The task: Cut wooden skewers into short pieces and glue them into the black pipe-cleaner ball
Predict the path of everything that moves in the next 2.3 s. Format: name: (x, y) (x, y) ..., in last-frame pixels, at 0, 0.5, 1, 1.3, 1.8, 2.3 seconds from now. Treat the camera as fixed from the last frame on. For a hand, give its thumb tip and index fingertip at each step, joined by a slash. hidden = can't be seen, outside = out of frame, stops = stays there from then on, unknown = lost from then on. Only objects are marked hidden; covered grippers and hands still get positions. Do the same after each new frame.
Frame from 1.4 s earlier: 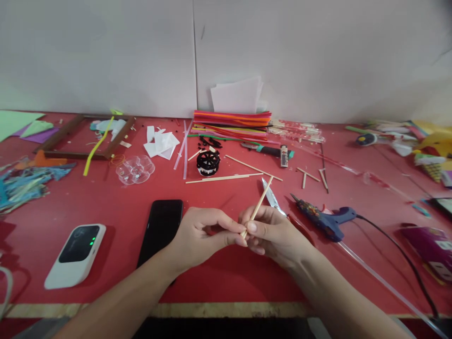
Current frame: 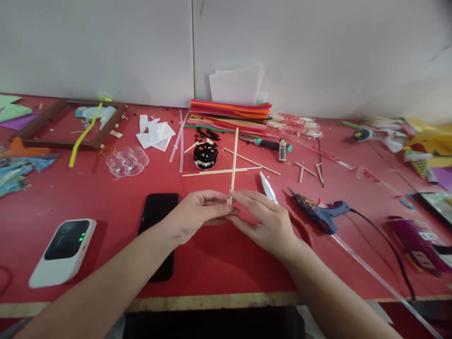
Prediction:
left hand: (235, 208)/(232, 202) (236, 217)/(234, 212) (237, 215)/(231, 212) (236, 221)/(231, 214) (237, 222)/(235, 213) (239, 226)/(238, 222)
right hand: (233, 216)/(226, 193) (233, 218)/(219, 203) (231, 220)/(220, 204) (231, 219)/(221, 207) (230, 220)/(224, 210) (231, 224)/(223, 213)

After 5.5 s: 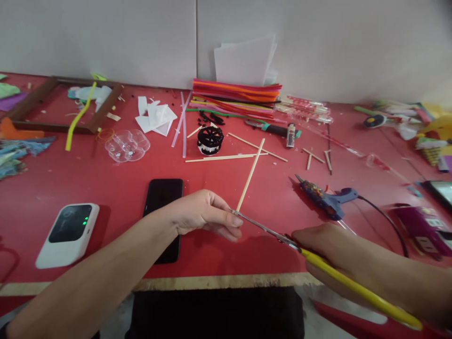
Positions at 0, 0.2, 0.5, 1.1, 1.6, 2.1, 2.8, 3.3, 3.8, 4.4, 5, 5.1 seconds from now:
long wooden skewer: (249, 179) (250, 181) (252, 182) (253, 177) (258, 171) (253, 161) (260, 161) (249, 156) (252, 152) (256, 154) (246, 155) (246, 155)
scissors with red and yellow handles: hidden (290, 244) (290, 245) (290, 235) (286, 225) (279, 224) (279, 231) (270, 219) (265, 216) (265, 216) (259, 209) (258, 208)
left hand: (245, 227)/(238, 227) (245, 228)/(239, 227) (247, 230)/(240, 230) (245, 211)/(237, 218) (220, 199)/(219, 194) (234, 194)/(224, 208) (229, 195)/(221, 211) (224, 185)/(215, 206) (222, 182)/(211, 202) (226, 185)/(216, 203) (221, 179)/(216, 197) (220, 179)/(213, 196)

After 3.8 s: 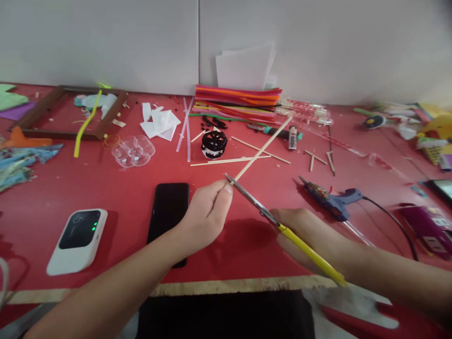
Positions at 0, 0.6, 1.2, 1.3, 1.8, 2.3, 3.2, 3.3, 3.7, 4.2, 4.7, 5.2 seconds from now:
long wooden skewer: (257, 156) (261, 158) (251, 159) (251, 159) (251, 157) (253, 158) (256, 159) (255, 157) (257, 156) (251, 148) (265, 178) (266, 178)
scissors with red and yellow handles: (270, 218) (270, 219) (263, 212) (262, 211) (262, 211) (265, 213) (265, 212) (264, 212) (266, 213) (275, 206) stops
left hand: (228, 186)/(218, 206) (232, 189)/(224, 207) (227, 183)/(223, 201) (226, 183)/(220, 200) (224, 186)/(218, 199) (226, 185)/(220, 200) (228, 182)/(220, 201) (227, 182)/(219, 200) (227, 182)/(220, 200) (221, 177)/(224, 192) (221, 187)/(224, 190) (223, 191)/(227, 190)

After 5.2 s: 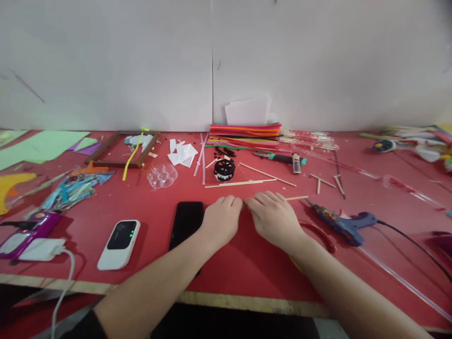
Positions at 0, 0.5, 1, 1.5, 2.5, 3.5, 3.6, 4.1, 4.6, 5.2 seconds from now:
long wooden skewer: (270, 200) (271, 199) (270, 202) (273, 209) (255, 202) (211, 217) (211, 220) (211, 222) (223, 207) (222, 205)
left hand: (233, 211)/(236, 211) (233, 211)/(239, 207) (233, 216)/(238, 213) (232, 216)/(239, 217) (241, 209)/(246, 209) (225, 216)/(232, 219) (225, 217)/(232, 219) (226, 215)/(231, 215) (234, 208)/(240, 216) (247, 213)/(245, 207)
right hand: (253, 207)/(248, 209) (253, 204)/(246, 204) (254, 207)/(245, 207) (255, 209)/(246, 213) (265, 197)/(261, 191) (252, 214)/(247, 219) (251, 215)/(246, 219) (250, 216)/(244, 218) (253, 207)/(245, 213) (250, 208)/(244, 209)

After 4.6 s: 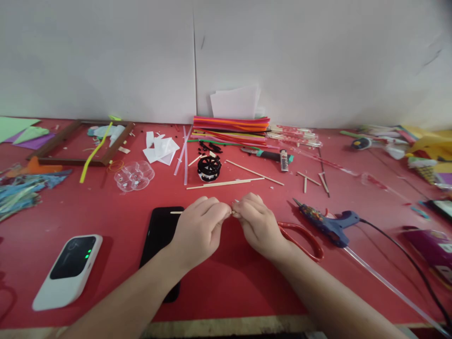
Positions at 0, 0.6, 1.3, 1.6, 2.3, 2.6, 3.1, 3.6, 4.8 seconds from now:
long wooden skewer: (205, 213) (203, 213) (199, 211) (192, 215) (190, 223) stops
scissors with red and yellow handles: (270, 227) (270, 227) (270, 227) (270, 227) (270, 227) (270, 227) (270, 236) stops
short wooden skewer piece: hidden hidden (249, 203) (247, 201) (232, 214) (226, 208) (217, 201) (220, 209) (217, 217)
left hand: (219, 213)/(225, 222) (233, 219)/(231, 213) (237, 229)/(226, 212) (223, 230)/(218, 221) (235, 218)/(230, 215) (230, 212)/(222, 210) (216, 199)/(222, 202) (224, 208)/(222, 208) (224, 216)/(230, 221)
right hand: (240, 210)/(231, 218) (237, 214)/(230, 214) (249, 207)/(238, 206) (247, 204)/(238, 201) (235, 215)/(225, 206) (282, 242)/(280, 239) (294, 253)/(288, 240) (267, 256)/(272, 234) (269, 245)/(272, 241)

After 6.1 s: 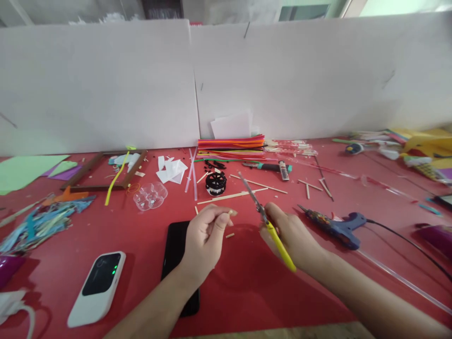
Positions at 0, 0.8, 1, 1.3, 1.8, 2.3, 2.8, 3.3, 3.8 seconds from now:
scissors with red and yellow handles: (263, 214) (247, 216) (248, 214) (246, 215) (247, 218) (249, 214) (247, 219) (251, 223) (251, 224)
short wooden skewer piece: (230, 213) (218, 201) (219, 200) (219, 205) (217, 208) (227, 209) (217, 205) (221, 209) (220, 210)
left hand: (227, 213)/(234, 215) (223, 203)/(220, 207) (220, 203)/(219, 202) (224, 205)/(219, 202) (226, 206)/(222, 210) (232, 211)/(226, 209) (220, 206)/(218, 209) stops
right hand: (261, 225)/(269, 226) (253, 224)/(258, 223) (252, 222)/(257, 220) (252, 223)/(255, 219) (250, 226)/(253, 221) (251, 225)/(256, 222) (251, 230)/(257, 225) (252, 237)/(258, 228) (255, 238)/(259, 228)

